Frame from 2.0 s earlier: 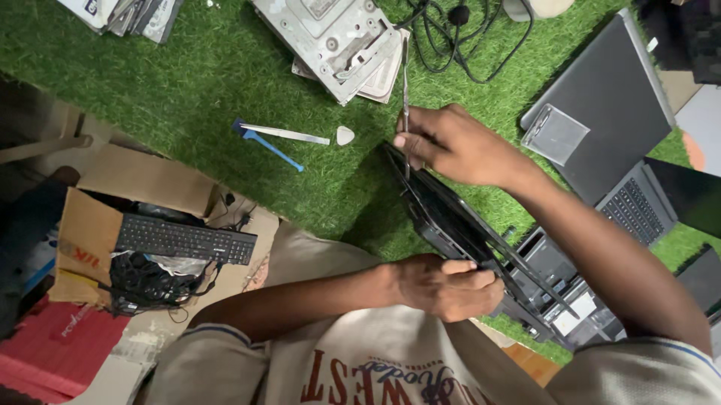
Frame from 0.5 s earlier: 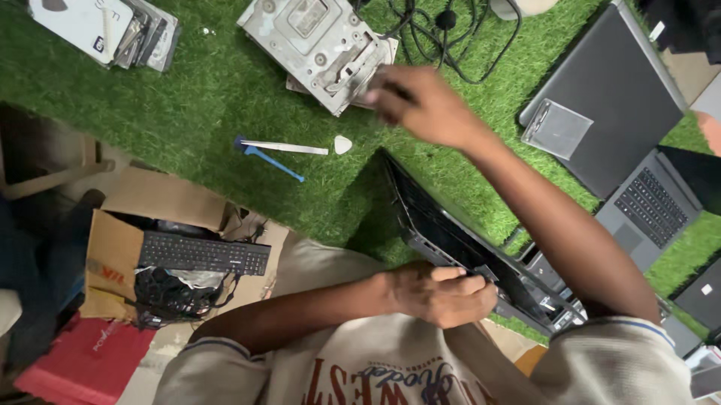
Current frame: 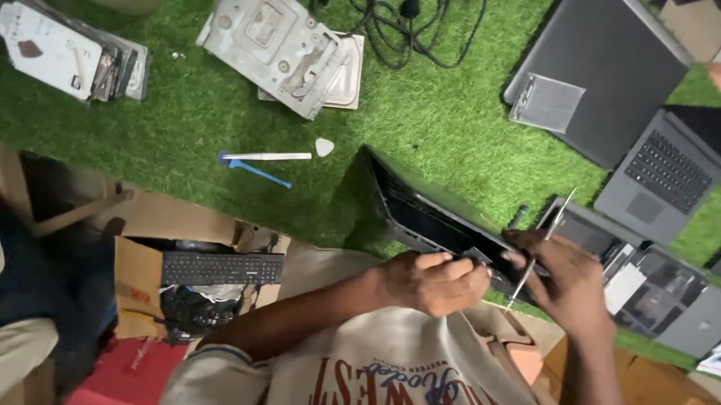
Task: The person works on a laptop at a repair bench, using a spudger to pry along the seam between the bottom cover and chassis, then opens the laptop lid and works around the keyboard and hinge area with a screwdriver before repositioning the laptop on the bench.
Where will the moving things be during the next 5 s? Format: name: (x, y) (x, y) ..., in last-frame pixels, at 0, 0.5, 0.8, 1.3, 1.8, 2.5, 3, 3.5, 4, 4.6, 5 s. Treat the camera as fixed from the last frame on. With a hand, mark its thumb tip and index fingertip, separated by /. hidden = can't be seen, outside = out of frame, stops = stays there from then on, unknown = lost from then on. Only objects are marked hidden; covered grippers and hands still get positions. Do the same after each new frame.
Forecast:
black Dell laptop: (451, 231) (445, 188) (440, 183) (451, 186) (452, 185) (445, 181) (449, 178) (445, 172) stops
metal spudger: (541, 247) (565, 124) (522, 91) (562, 191) (559, 241) (566, 304) (539, 335) (567, 354) (568, 321) (583, 366) (599, 308)
left hand: (471, 284)/(481, 281) (437, 296)/(447, 295) (437, 294)/(447, 291) (431, 292)/(442, 292) (428, 289)/(438, 290) (428, 269)/(438, 266) (409, 233)/(425, 237) (398, 224)/(408, 227) stops
right hand: (509, 255)/(514, 236) (541, 122)/(547, 117) (513, 84)/(520, 76) (541, 165)/(525, 135) (548, 240)/(505, 216) (532, 284)/(522, 277) (526, 313)/(522, 306) (546, 322)/(542, 320) (552, 304)/(546, 304) (556, 320)/(551, 321) (558, 284)/(549, 297)

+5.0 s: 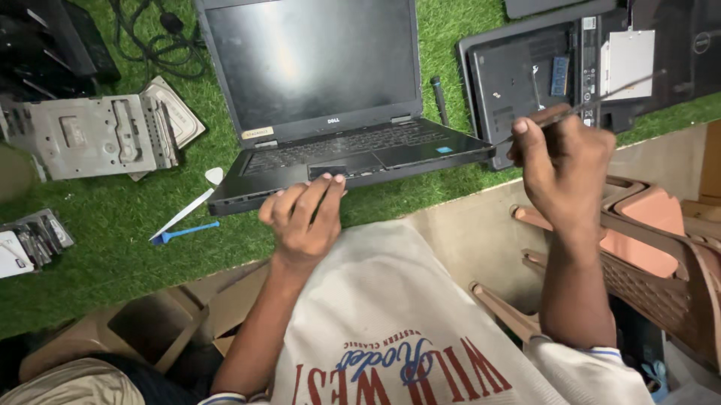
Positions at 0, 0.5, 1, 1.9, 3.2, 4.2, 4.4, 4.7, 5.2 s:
metal spudger: (580, 108) (512, 102) (544, 163) (553, 131) (569, 121) (544, 200) (576, 177) (591, 134) (543, 106)
left hand: (340, 185)/(341, 180) (334, 186)/(341, 180) (336, 183)/(339, 175) (334, 185)/(341, 177) (318, 186)/(323, 173) (313, 190)/(323, 170) (312, 197)/(322, 178) (323, 195)/(325, 185) (325, 192)/(330, 183)
right hand: (520, 119)/(527, 138) (488, 106)/(509, 118) (515, 152)/(517, 162) (527, 121)/(520, 139) (557, 122)/(538, 133) (526, 185)/(525, 166) (548, 173)/(536, 165) (551, 132)/(539, 145) (508, 115)/(514, 123)

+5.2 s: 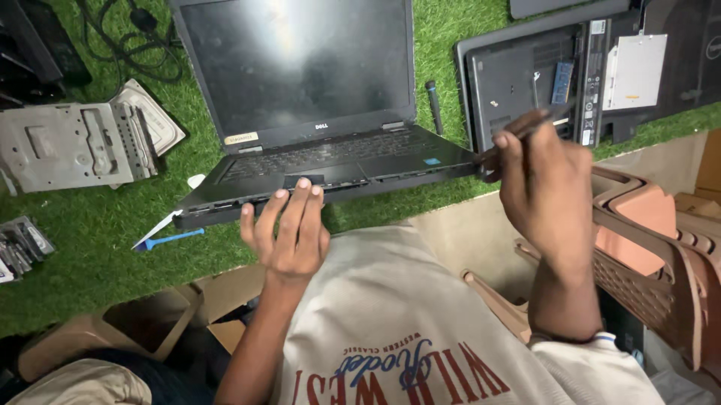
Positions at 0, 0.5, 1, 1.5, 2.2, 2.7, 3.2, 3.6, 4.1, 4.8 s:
black Dell laptop: (320, 118) (319, 117) (319, 118) (318, 116) (297, 115) (303, 127) (308, 128) stops
metal spudger: (541, 124) (567, 125) (515, 227) (598, 205) (520, 146) (540, 155) (568, 171) (549, 160) (456, 105) (480, 247)
left hand: (313, 199)/(318, 190) (314, 204)/(324, 184) (309, 207)/(322, 184) (308, 191)/(317, 174) (280, 210)/(275, 184) (414, 210)/(406, 204) (419, 206)/(413, 201) (415, 202)/(412, 209) (418, 201)/(420, 204) (422, 200)/(425, 197)
right hand: (503, 130)/(509, 139) (519, 127)/(512, 141) (488, 199)/(502, 190) (576, 191)/(566, 178) (501, 144)/(496, 142) (503, 160)/(514, 152) (509, 179)/(523, 173) (489, 179)/(498, 170) (444, 157)/(453, 149) (457, 217)/(475, 222)

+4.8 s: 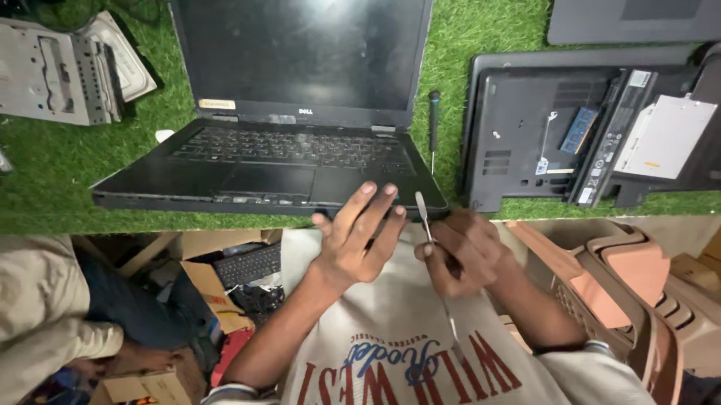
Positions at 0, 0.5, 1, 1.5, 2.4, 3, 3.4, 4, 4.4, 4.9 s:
metal spudger: (439, 276) (540, 164) (491, 145) (458, 281) (550, 195) (474, 253) (513, 189) (484, 187) (487, 178) (490, 150)
left hand: (397, 213)/(399, 210) (395, 208)/(396, 217) (396, 208)/(397, 212) (396, 207)/(400, 200) (388, 209)/(385, 201) (384, 212)/(382, 198) (378, 217)/(374, 204) stops
right hand: (428, 238)/(442, 249) (480, 183)/(486, 180) (444, 186)/(455, 185) (417, 250)/(439, 240) (505, 200)/(505, 194) (450, 234)/(464, 239) (499, 189)/(491, 186) (454, 183)/(460, 180) (468, 174)/(467, 173) (462, 150)/(460, 153)

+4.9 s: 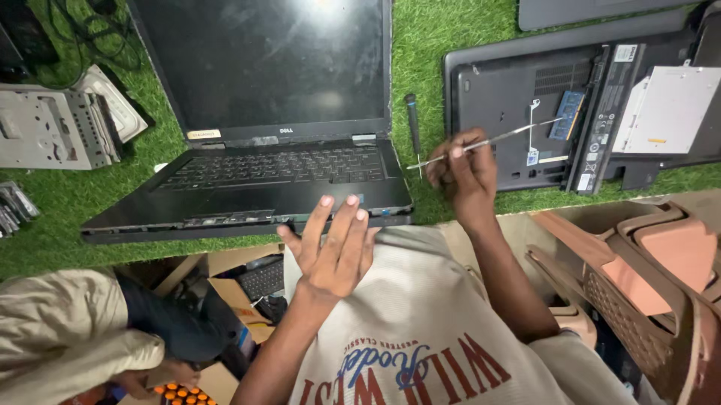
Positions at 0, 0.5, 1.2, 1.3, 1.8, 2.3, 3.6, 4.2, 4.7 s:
black Dell laptop: (273, 126) (270, 124) (268, 125) (267, 125) (268, 132) (269, 150) (267, 137) stops
metal spudger: (484, 143) (452, 158) (476, 156) (472, 154) (463, 161) (486, 172) (434, 108) (430, 204) (476, 165)
left hand: (370, 224)/(360, 212) (364, 221)/(355, 208) (358, 226)/(348, 215) (356, 227)/(346, 216) (357, 250)/(349, 239) (366, 280)/(363, 280) (358, 252)/(350, 247) (353, 253)/(346, 245) (359, 250)/(352, 244)
right hand: (455, 147)/(454, 149) (431, 161)/(432, 162) (441, 155)/(439, 153) (437, 154)/(435, 151) (437, 164)/(437, 162) (460, 179)/(459, 176) (409, 134)/(407, 138) (406, 184)/(405, 185) (444, 164)/(447, 161)

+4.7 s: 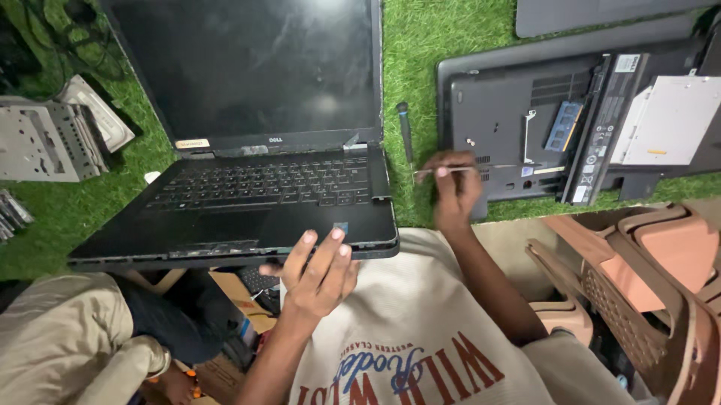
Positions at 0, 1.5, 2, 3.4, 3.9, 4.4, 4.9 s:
black Dell laptop: (259, 139) (290, 127) (315, 120) (310, 86) (306, 88) (306, 89) (311, 94)
metal spudger: (473, 168) (457, 234) (469, 234) (426, 189) (421, 180) (418, 178) (427, 175)
left hand: (353, 255)/(345, 250) (142, 212)/(202, 185) (216, 202)/(234, 181) (248, 159)/(238, 141) (256, 164)/(230, 143) (252, 170)/(225, 144) (248, 164)/(229, 144)
right hand: (440, 167)/(443, 164) (430, 220)/(440, 218) (458, 215)/(450, 198) (408, 175)/(426, 152) (404, 169)/(422, 150) (399, 167)/(420, 150) (406, 158)/(424, 147)

